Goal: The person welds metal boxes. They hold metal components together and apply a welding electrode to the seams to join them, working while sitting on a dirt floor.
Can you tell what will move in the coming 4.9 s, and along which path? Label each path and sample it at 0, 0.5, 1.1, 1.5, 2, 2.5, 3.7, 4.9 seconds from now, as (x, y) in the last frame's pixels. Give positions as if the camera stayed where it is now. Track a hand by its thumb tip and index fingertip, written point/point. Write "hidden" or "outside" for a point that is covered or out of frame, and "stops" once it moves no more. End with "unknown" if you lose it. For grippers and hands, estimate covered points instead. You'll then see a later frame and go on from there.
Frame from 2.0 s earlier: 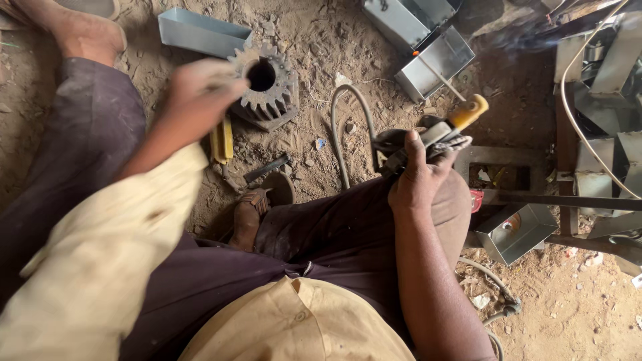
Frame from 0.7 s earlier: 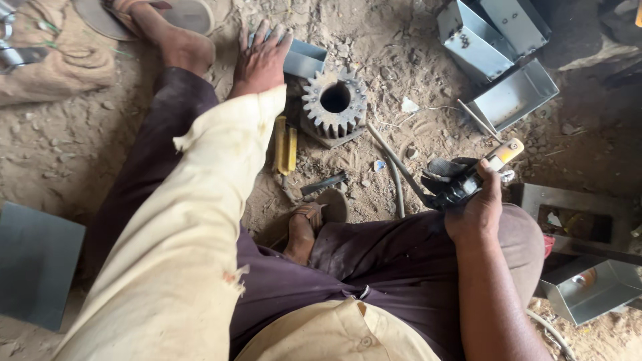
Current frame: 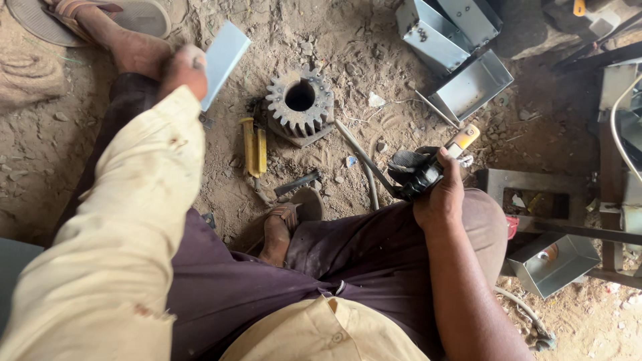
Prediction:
open rectangular sheet-metal box: (219, 64) (294, 90) (284, 84) stops
yellow welding electrode holder with rod: (441, 160) (449, 146) (382, 132) (378, 130) (378, 129) (381, 134) (381, 130) (377, 135)
left hand: (210, 56)/(208, 50) (282, 71)/(281, 73) (292, 103)/(275, 72) (292, 105)/(276, 73) (291, 104)/(276, 72) (284, 103)/(277, 85) (291, 102)/(285, 78) (272, 97)/(279, 52)
right hand: (442, 151)/(433, 151) (422, 160)/(443, 146) (351, 162)/(399, 116) (347, 161)/(394, 116) (347, 159)/(392, 115) (352, 159)/(396, 113) (351, 161)/(393, 117) (348, 171)/(387, 125)

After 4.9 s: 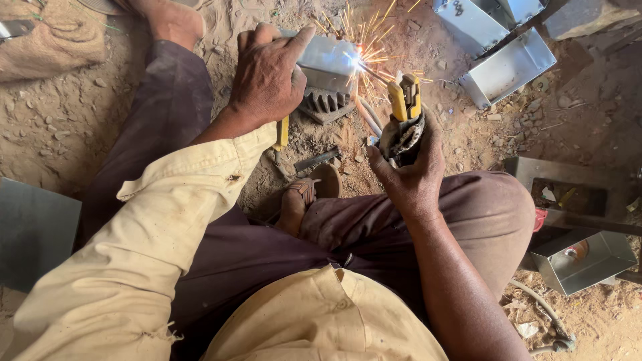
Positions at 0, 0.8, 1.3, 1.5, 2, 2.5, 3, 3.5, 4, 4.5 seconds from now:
open rectangular sheet-metal box: (309, 60) (311, 57) (310, 56) (310, 57) (311, 59) (315, 52) (309, 45) (309, 53) (310, 53) hidden
yellow welding electrode holder with rod: (405, 116) (411, 126) (407, 123) (406, 124) (441, 120) (446, 120) (439, 117) (408, 108) (407, 108) (412, 110)
left hand: (296, 71)/(307, 22) (292, 66)/(307, 17) (298, 69)/(309, 25) (293, 61)/(310, 24) (292, 52)/(306, 33) (296, 74)/(317, 40) (291, 63)/(312, 28) (290, 87)/(308, 46) (292, 84)/(311, 46) (292, 83)/(311, 40)
right hand: (370, 153)/(417, 106) (377, 159)/(423, 115) (375, 161)/(418, 112) (375, 160)/(418, 111) (398, 152)/(455, 117) (401, 150)/(456, 115) (396, 147)/(451, 108) (370, 141)/(419, 95) stops

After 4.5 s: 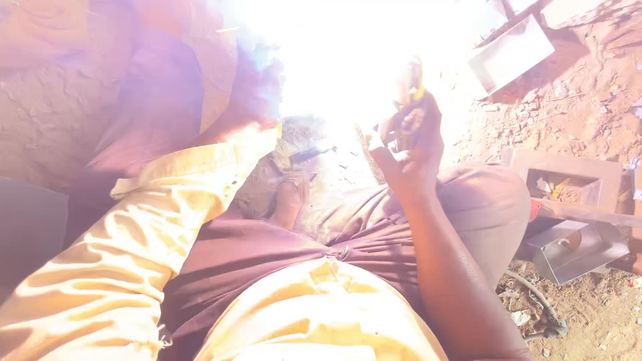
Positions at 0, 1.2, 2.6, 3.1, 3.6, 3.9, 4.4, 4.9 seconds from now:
open rectangular sheet-metal box: hidden (299, 45) (305, 45) (307, 43) (325, 35) (324, 36) (324, 39) (329, 40)
yellow welding electrode holder with rod: (409, 104) (401, 111) (419, 92) (451, 92) (399, 117) (396, 118) (396, 117) (416, 107)
left hand: (287, 77)/(306, 32) (289, 80)/(304, 34) (292, 73)/(310, 32) (326, 37)/outside (315, 11)/(307, 20) (318, 14)/(303, 30) (315, 15)/(301, 28) (321, 14)/(301, 42)
right hand: (370, 137)/(419, 91) (370, 149)/(413, 101) (376, 127)/(427, 79) (399, 122)/(459, 89) (366, 151)/(414, 104) (365, 149)/(413, 105) (366, 150)/(412, 102) (376, 139)/(425, 100)

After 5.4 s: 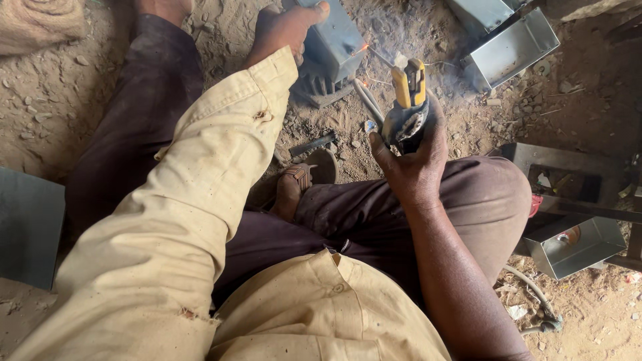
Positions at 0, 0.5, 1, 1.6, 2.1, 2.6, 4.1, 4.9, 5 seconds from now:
right hand: (374, 137)/(424, 92) (377, 138)/(423, 91) (366, 145)/(410, 99) (366, 143)/(412, 98) (368, 143)/(414, 95) (369, 142)/(414, 95) (375, 138)/(428, 98) (369, 142)/(414, 98) (373, 143)/(421, 101)

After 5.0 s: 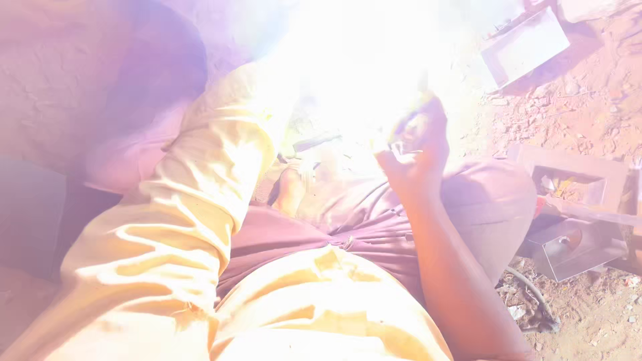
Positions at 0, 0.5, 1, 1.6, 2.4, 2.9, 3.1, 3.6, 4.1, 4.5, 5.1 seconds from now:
open rectangular sheet-metal box: (338, 32) (334, 32) (340, 19) (342, 21) (346, 21) (333, 29) (312, 32) (328, 17) (310, 32) (313, 32) (317, 30)
yellow welding electrode holder with rod: (411, 108) (465, 110) (426, 102) (420, 85) (459, 83) (451, 84) (453, 84) (448, 83) (411, 90) (404, 87) (407, 86)
left hand: (326, 7)/(320, 14) (305, 0)/(300, 4) (305, 37)/(303, 35) (301, 38)/(301, 38) (298, 38)/(301, 42) (300, 35)/(302, 44) (290, 57)/(294, 58) (296, 21)/outside (301, 66)/(309, 21) (298, 61)/(310, 18) (297, 59)/(312, 10)
right hand: (377, 142)/(427, 100) (410, 136)/(478, 111) (385, 135)/(444, 95) (379, 121)/(435, 75) (404, 114)/(467, 80) (400, 118)/(459, 82) (404, 117)/(464, 82) (401, 121)/(459, 82) (373, 126)/(424, 80) (367, 124)/(419, 75) (370, 122)/(422, 74)

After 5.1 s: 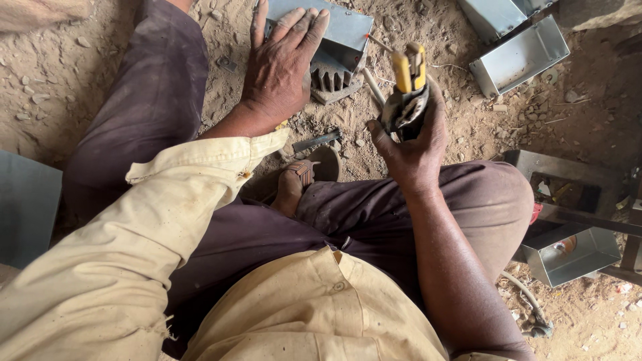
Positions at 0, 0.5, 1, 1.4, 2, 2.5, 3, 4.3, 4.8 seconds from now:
yellow welding electrode holder with rod: (408, 90) (415, 92) (402, 88) (412, 85) (391, 96) (418, 91) (405, 89) (395, 98) (399, 98)
left hand: (300, 59)/(317, 10) (288, 32)/outside (284, 27)/outside (286, 25)/outside (287, 25)/outside (286, 24)/outside (288, 22)/outside unknown
right hand: (371, 125)/(424, 79) (378, 124)/(430, 83) (366, 125)/(416, 75) (371, 120)/(421, 79) (366, 128)/(412, 78) (374, 123)/(425, 81) (370, 122)/(417, 75) (364, 133)/(409, 86) (370, 137)/(413, 87)

